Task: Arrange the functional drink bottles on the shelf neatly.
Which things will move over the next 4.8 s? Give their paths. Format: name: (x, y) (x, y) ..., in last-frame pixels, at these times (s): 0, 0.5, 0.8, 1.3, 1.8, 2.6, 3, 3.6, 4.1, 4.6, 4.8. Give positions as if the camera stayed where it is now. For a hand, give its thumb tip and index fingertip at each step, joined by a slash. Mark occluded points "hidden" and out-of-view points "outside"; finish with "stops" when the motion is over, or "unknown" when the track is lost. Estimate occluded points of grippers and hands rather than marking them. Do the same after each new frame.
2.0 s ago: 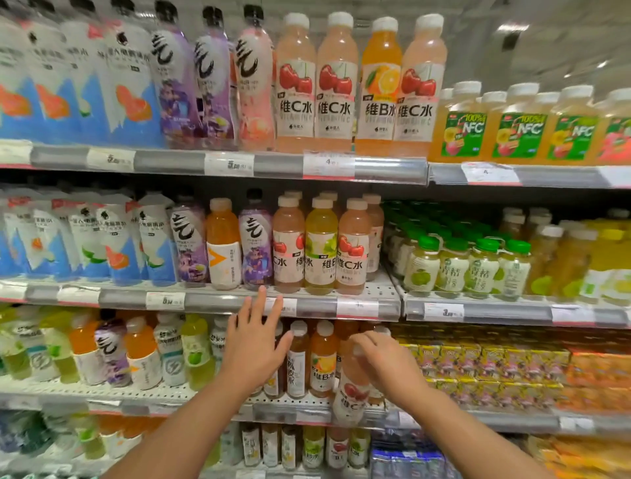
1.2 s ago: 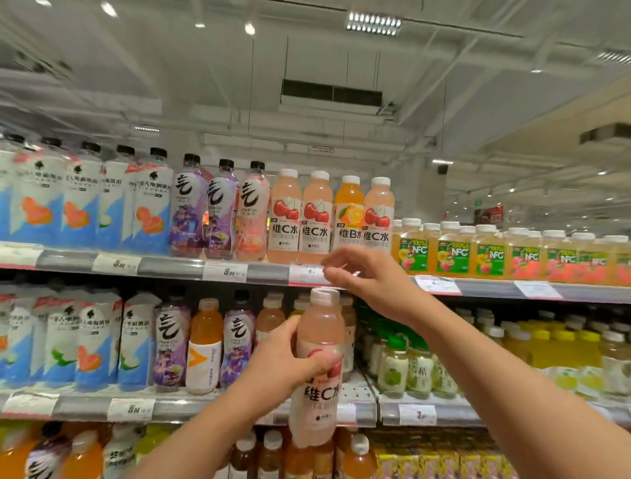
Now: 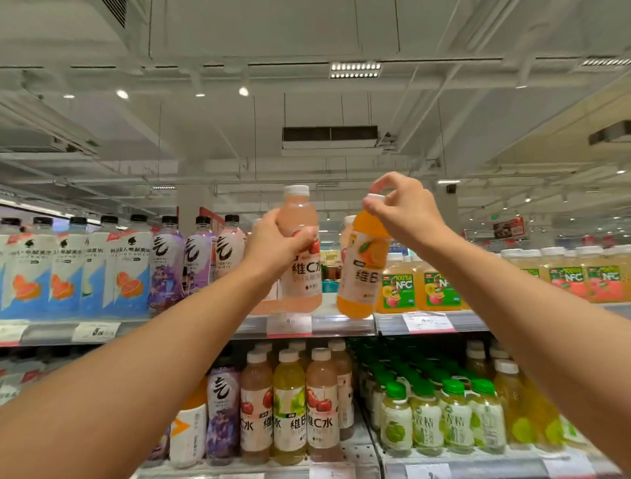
pink cherry vitamin C bottle: (300, 249) (324, 253) (328, 265) (323, 273) stops
orange vitamin B bottle: (364, 259) (439, 295) (423, 298) (414, 315) (404, 321) (402, 371) (390, 415) outside outside outside outside
left hand: (313, 230)/(298, 215) (339, 239)/(320, 219) (341, 248)/(321, 226) (339, 235)/(326, 214) (376, 217)/(359, 205) (364, 227)/(356, 215) (328, 331)/(323, 312) outside outside outside outside
right hand: (363, 199)/(369, 192) (424, 227)/(426, 222) (411, 232)/(414, 227) (402, 251)/(403, 245) (393, 258)/(397, 251) (389, 306)/(393, 298) (377, 349)/(380, 336) outside outside outside outside

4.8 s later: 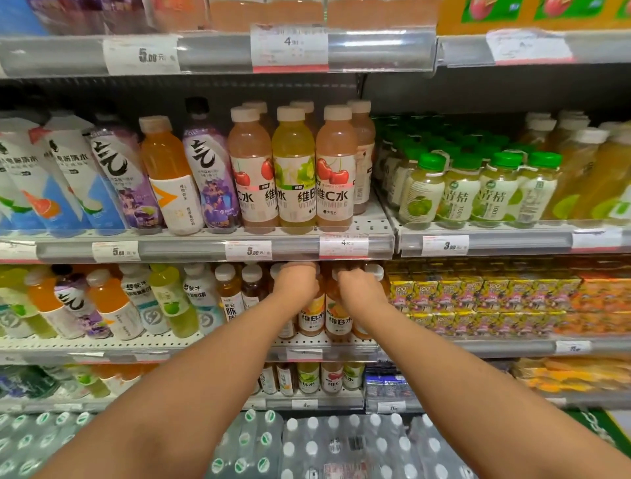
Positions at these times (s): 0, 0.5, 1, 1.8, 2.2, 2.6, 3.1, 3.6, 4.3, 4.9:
yellow-green vitamin B bottle: (294, 171) (294, 171) (294, 171) (298, 182) (322, 318) (307, 467) outside (286, 464) (328, 381) (339, 376)
pink cherry vitamin C bottle: (331, 378) (331, 378) (331, 378) (331, 378) (331, 378) (331, 377) (330, 375) (329, 376) (420, 446) (425, 476)
left hand: (311, 279)/(313, 276) (318, 282)/(311, 278) (270, 280)/(255, 237) (270, 281)/(255, 235) (284, 337)/(276, 288) (317, 475)/(311, 409) outside/(265, 447) (287, 465)/(279, 435) (335, 384)/(336, 371) (338, 366)/(333, 371)
right hand: (346, 293)/(342, 281) (342, 294)/(341, 279) (320, 199)/(312, 176) (288, 141)/(301, 114) (308, 284)/(321, 247) (294, 458)/(311, 422) (332, 382)/(340, 375) (323, 378)/(336, 383) (418, 456)/(432, 441) outside/(441, 471)

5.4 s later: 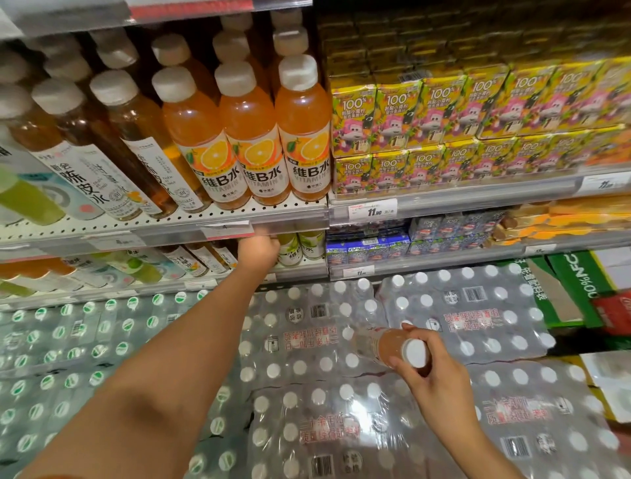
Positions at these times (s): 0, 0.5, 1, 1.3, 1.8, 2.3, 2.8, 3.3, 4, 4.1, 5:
pink cherry vitamin C bottle: (391, 349) (379, 334) (319, 248) (237, 64) outside outside outside outside outside stops
dark brown tea bottle: (113, 153) (113, 153) (113, 153) (113, 153) (113, 153) (113, 153) (113, 153) (113, 153) (113, 153) (113, 153) (184, 292)
left hand: (268, 239)/(265, 242) (276, 259)/(279, 238) (58, 182)/(73, 144) outside outside outside outside outside outside outside (147, 301)/(149, 267)
right hand: (389, 363)/(407, 344) (368, 348)/(381, 326) (289, 240)/(311, 193) unknown

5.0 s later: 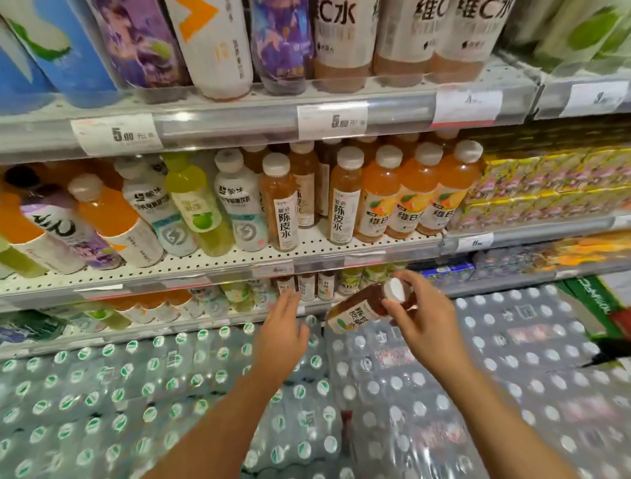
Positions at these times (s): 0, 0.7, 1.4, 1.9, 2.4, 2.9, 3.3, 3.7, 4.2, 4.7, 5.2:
dark brown tea bottle: (365, 306) (395, 324) (313, 292) (304, 288) stops
amber tea bottle with white label: (307, 286) (313, 288) (252, 350) (253, 381) (274, 357) (322, 294) (320, 218) (315, 217) (312, 214) (308, 216) (314, 213)
left hand: (301, 320)/(297, 291) (311, 294)/(310, 283) (256, 358)/(251, 338) (247, 377)/(241, 352) (274, 348)/(264, 326) (327, 282)/(317, 252) (228, 228)/(180, 136) (221, 219)/(176, 132) (223, 212)/(180, 138) (236, 204)/(182, 126) (222, 171)/(192, 99)
right hand: (385, 298)/(394, 278) (409, 331)/(410, 307) (322, 304)/(318, 286) (313, 281)/(314, 282) (312, 323)/(302, 308) (304, 306)/(312, 270) (298, 218)/(321, 191) (297, 217)/(327, 175) (325, 218)/(326, 183) (321, 219)/(316, 183) (333, 171)/(328, 155)

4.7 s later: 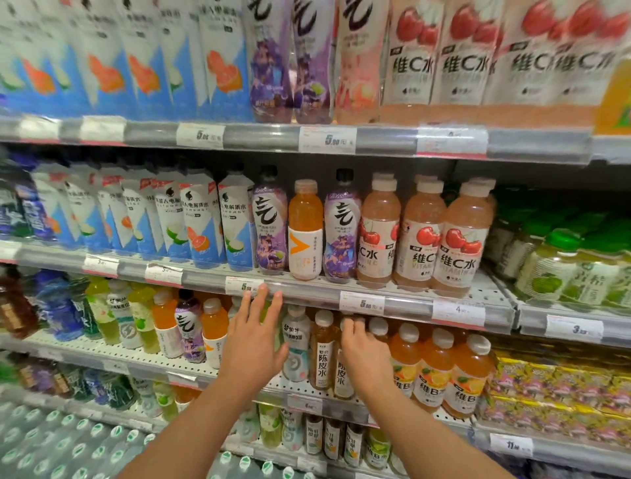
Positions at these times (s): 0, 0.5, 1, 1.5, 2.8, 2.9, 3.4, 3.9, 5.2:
amber tea bottle with white label: (345, 363) (346, 362) (344, 348) stops
orange drink bottle with V label: (306, 230) (306, 230) (306, 230) (302, 234) (267, 373) (257, 402) (162, 415) (105, 384) (99, 356)
purple sparkling water bottle with black cap: (189, 327) (189, 327) (189, 327) (189, 327) (189, 327) (189, 327) (189, 327) (189, 327) (174, 342)
left hand: (290, 340)/(276, 290) (288, 320)/(285, 280) (254, 179)/(248, 135) (246, 182)/(247, 140) (228, 403)/(217, 337) (235, 439)/(221, 360) (165, 445)/(173, 380) (96, 405)/(97, 365) (109, 368)/(95, 333)
right hand: (349, 368)/(349, 339) (355, 335)/(355, 323) (300, 215)/(301, 175) (291, 209)/(296, 186) (273, 334)/(281, 306) (257, 361)/(267, 330) (146, 366)/(161, 340) (144, 343)/(145, 340) (164, 330)/(172, 317)

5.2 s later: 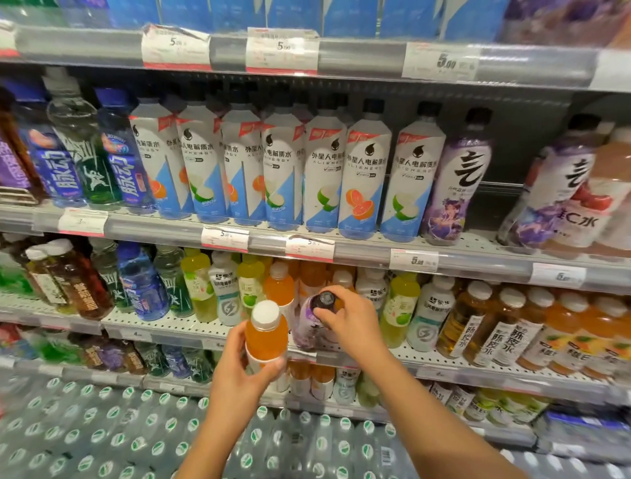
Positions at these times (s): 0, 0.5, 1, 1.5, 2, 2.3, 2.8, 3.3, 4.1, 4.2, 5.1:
orange drink bottle with V label: (266, 346) (298, 316) (307, 312) (306, 316) (305, 306) (304, 301) (325, 309) stops
purple sparkling water bottle with black cap: (313, 321) (393, 359) (413, 359) (419, 364) (433, 363) (455, 337) (568, 211) (521, 191) (504, 181) stops
left hand: (290, 359)/(260, 320) (311, 331)/(289, 300) (320, 323)/(303, 300) (315, 343)/(298, 352) (310, 330)/(301, 340) (324, 329)/(319, 337) (387, 285)/(372, 249) (382, 289)/(371, 253) (380, 286)/(374, 252) (371, 289)/(369, 252) (278, 288)/(277, 248)
right hand: (314, 310)/(317, 295) (402, 339)/(404, 322) (426, 341)/(427, 322) (433, 348)/(435, 332) (445, 347)/(448, 331) (475, 321)/(478, 304) (613, 181)/(622, 155) (544, 148)/(562, 120) (548, 158)/(553, 135) (541, 211)/(531, 203) (395, 296)/(410, 294)

